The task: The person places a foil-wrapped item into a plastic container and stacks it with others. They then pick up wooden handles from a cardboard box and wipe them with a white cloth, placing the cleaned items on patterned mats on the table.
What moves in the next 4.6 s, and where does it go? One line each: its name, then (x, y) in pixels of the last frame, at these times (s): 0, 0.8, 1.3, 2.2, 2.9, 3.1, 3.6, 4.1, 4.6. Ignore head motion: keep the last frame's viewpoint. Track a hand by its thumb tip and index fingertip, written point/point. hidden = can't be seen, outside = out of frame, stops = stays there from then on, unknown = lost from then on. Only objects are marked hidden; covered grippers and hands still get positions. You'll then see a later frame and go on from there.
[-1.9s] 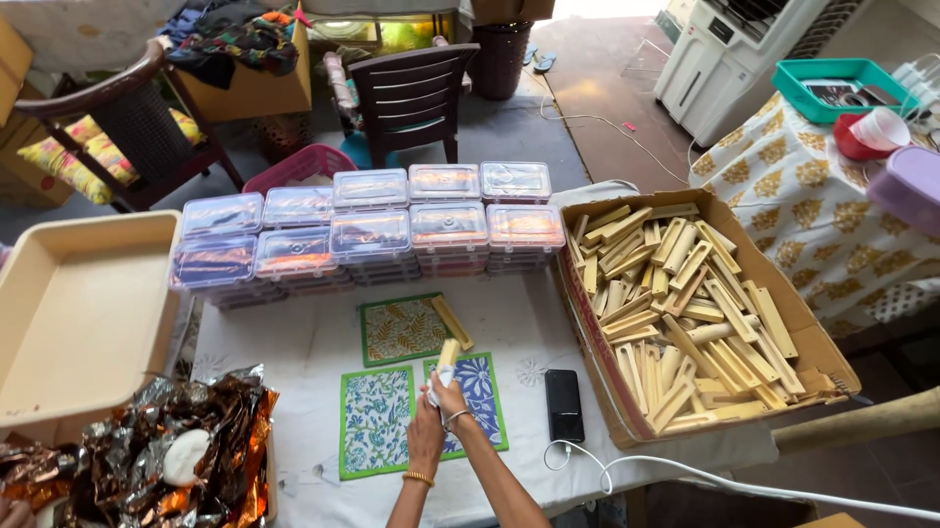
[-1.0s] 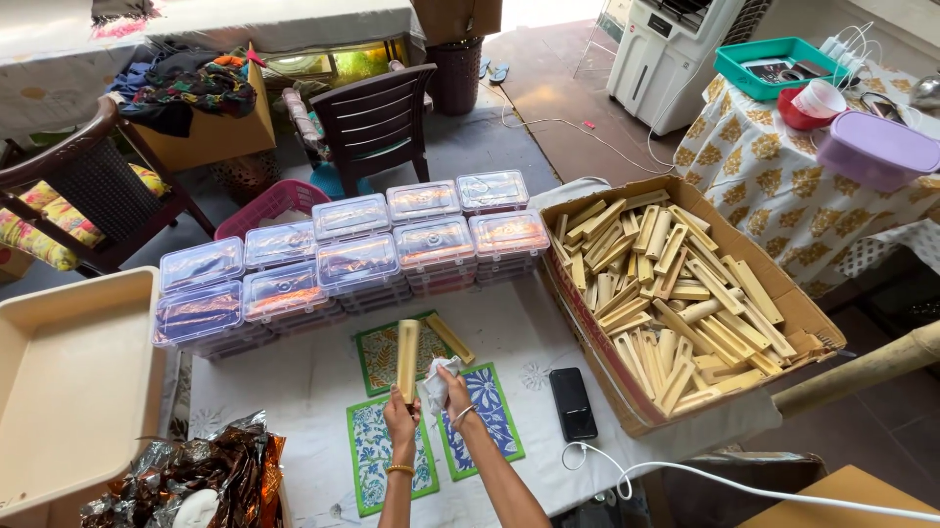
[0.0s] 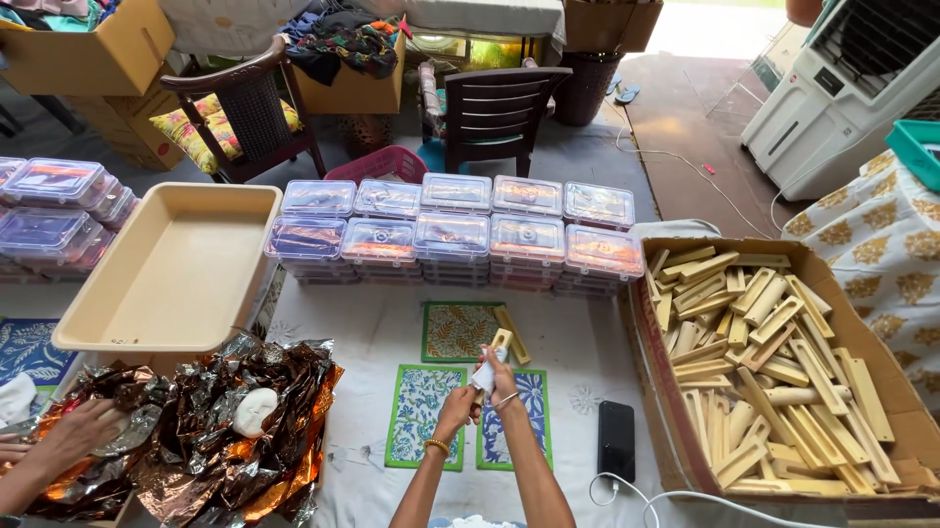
grooved wooden handle: (489, 364) (494, 383) (503, 382) (501, 394) (507, 392) (506, 378) (513, 389) (502, 381) (506, 374)
white cloth: (485, 374) (497, 377) (507, 370) (512, 377) (520, 377) (506, 378) (519, 375) (502, 378) (504, 378)
left hand: (475, 382)/(480, 402) (489, 384)/(482, 413) (490, 382)/(488, 409) (489, 396)/(482, 425) (492, 392)/(493, 421) (494, 390)/(504, 407) (504, 391)/(504, 420) (493, 390)/(484, 419) (505, 402)/(500, 408)
right hand: (492, 345)/(483, 343) (500, 351)/(497, 352) (518, 347)/(518, 349) (516, 353)/(519, 358) (522, 350)/(524, 352) (510, 352)/(504, 354) (523, 351)/(522, 346) (498, 356)/(497, 352) (501, 351)/(503, 352)

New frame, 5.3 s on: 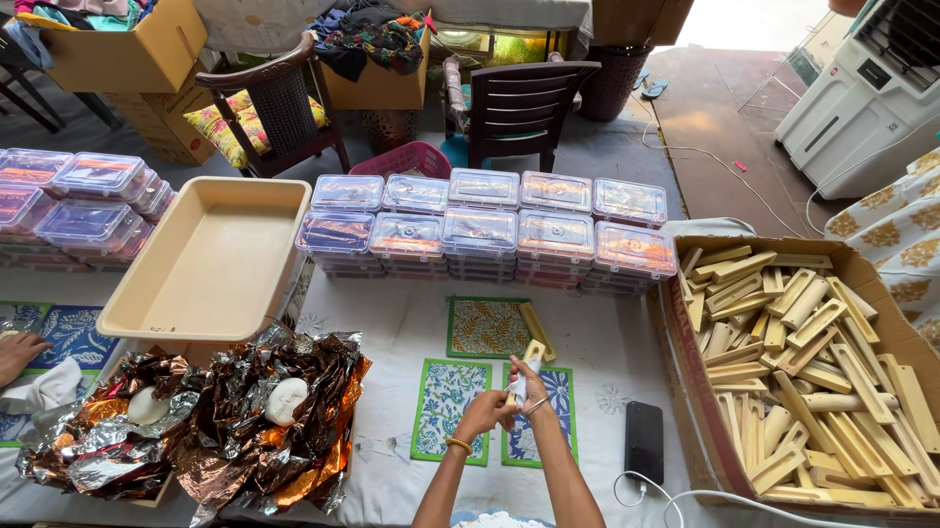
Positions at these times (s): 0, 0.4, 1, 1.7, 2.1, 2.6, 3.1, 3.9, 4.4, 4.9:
grooved wooden handle: (523, 375) (502, 393) (491, 410) (495, 415) (489, 412) (481, 402) stops
white cloth: (519, 386) (508, 398) (495, 411) (507, 420) (505, 416) (545, 373) (473, 397) (468, 408) (476, 402) (504, 389)
left hand: (519, 406)/(515, 412) (496, 395)/(464, 352) (493, 415)/(486, 404) (493, 420)/(482, 407) (484, 416)/(472, 410) (466, 406)/(465, 415) (478, 417)/(480, 421) (473, 417)/(468, 401) stops
right hand: (516, 356)/(519, 361) (491, 407)/(492, 401) (497, 425)/(496, 407) (502, 442)/(509, 430) (508, 426)/(509, 410) (535, 386)/(562, 366) (480, 406)/(475, 382) (485, 412)/(475, 407) (483, 406)/(481, 404) (506, 393)/(507, 391)

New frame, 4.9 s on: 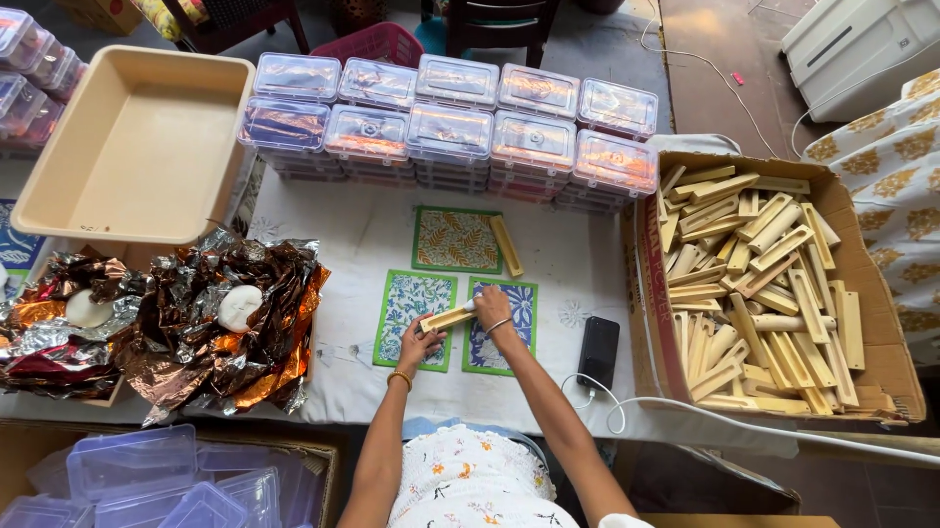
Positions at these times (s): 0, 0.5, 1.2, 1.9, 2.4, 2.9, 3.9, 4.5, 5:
white cloth: (474, 301) (472, 303) (470, 304) (458, 310) (482, 301) (467, 311) (498, 292) (447, 321) (457, 312)
left hand: (437, 327)/(432, 310) (438, 328)/(434, 311) (440, 328)/(437, 311) (442, 328)/(438, 311) (441, 327)/(438, 310) (442, 328)/(438, 311) (433, 315)/(443, 309) (418, 311)/(441, 312) (422, 307)/(443, 309)
right hand: (476, 305)/(477, 303) (466, 309)/(472, 307) (468, 309)/(468, 308) (458, 313)/(456, 313) (481, 304)/(483, 302) (471, 310)/(470, 309) (500, 295)/(499, 291) (441, 340)/(441, 306) (429, 335)/(437, 302)

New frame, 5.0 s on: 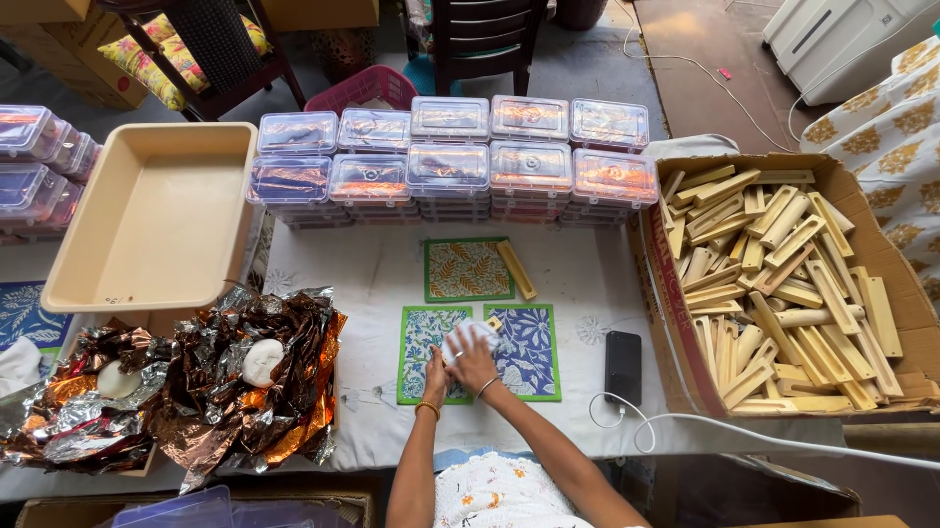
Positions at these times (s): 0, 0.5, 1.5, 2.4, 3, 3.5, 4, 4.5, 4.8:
grooved wooden handle: (473, 339) (471, 342) (464, 343) (463, 344) (462, 339) (461, 336) (458, 334) (437, 325) (440, 326)
white cloth: (470, 339) (499, 314) (493, 319) (495, 326) (487, 316) (445, 340) (501, 316) (521, 265) (521, 267)
left hand: (434, 338)/(455, 337) (457, 349)/(460, 336) (456, 357)/(442, 342) (441, 349)/(444, 342) (423, 343)/(443, 341) (418, 341)/(438, 343) (436, 340)/(433, 333) (428, 353)/(437, 329) (450, 358)/(438, 333)
right hand: (445, 364)/(449, 331) (501, 324)/(491, 310) (492, 333)/(483, 314) (483, 343)/(469, 321) (473, 342)/(470, 314) (437, 376)/(427, 343) (515, 328)/(500, 310) (529, 278)/(523, 254) (520, 284)/(518, 260)

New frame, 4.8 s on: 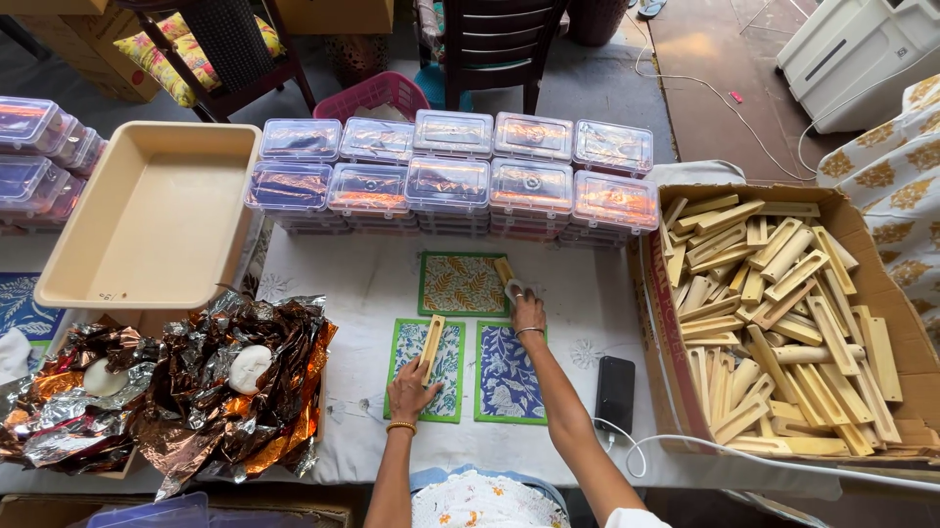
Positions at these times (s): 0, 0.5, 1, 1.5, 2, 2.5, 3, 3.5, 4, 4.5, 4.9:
grooved wooden handle: (510, 282) (491, 316) (473, 345) (478, 361) (480, 356) stops
white cloth: (517, 292) (502, 336) (502, 361) (493, 344) (469, 363) (494, 347) (496, 341) (479, 355) (480, 355) (479, 355) (484, 345)
left hand: (439, 384)/(428, 357) (458, 363)/(447, 343) (475, 369)/(466, 353) (468, 370)/(470, 360) (455, 361)/(466, 359) (435, 362)/(467, 362) (435, 365)/(466, 360) (442, 362)/(467, 358) (470, 375)/(464, 355) stops
right hand: (515, 309)/(515, 284) (488, 340)/(508, 317) (500, 363)/(504, 354) (501, 368)/(482, 344) (460, 391)/(456, 366) (475, 368)/(471, 348) (498, 356)/(488, 341) (483, 376)/(475, 365) (485, 368)/(476, 366) (476, 368)/(470, 366) (485, 363)/(474, 360)

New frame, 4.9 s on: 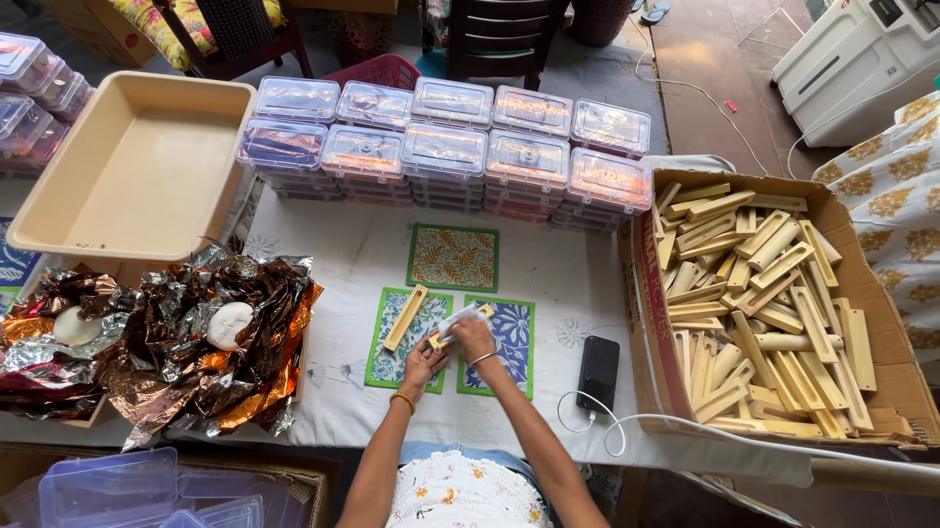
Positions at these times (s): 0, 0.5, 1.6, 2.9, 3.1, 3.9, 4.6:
white cloth: (460, 320) (474, 312) (473, 315) (450, 336) (471, 317) (436, 345) (438, 341)
left hand: (442, 346)/(439, 329) (444, 347)/(442, 329) (444, 347)/(441, 329) (430, 337)/(436, 330) (432, 340)/(439, 330) (400, 337)/(435, 332) (404, 332)/(437, 335)
right hand: (460, 337)/(449, 333) (471, 324)/(463, 323) (476, 324)/(466, 323) (435, 346)/(430, 324) (458, 332)/(449, 312) (440, 361)/(426, 340) (423, 364)/(417, 341)

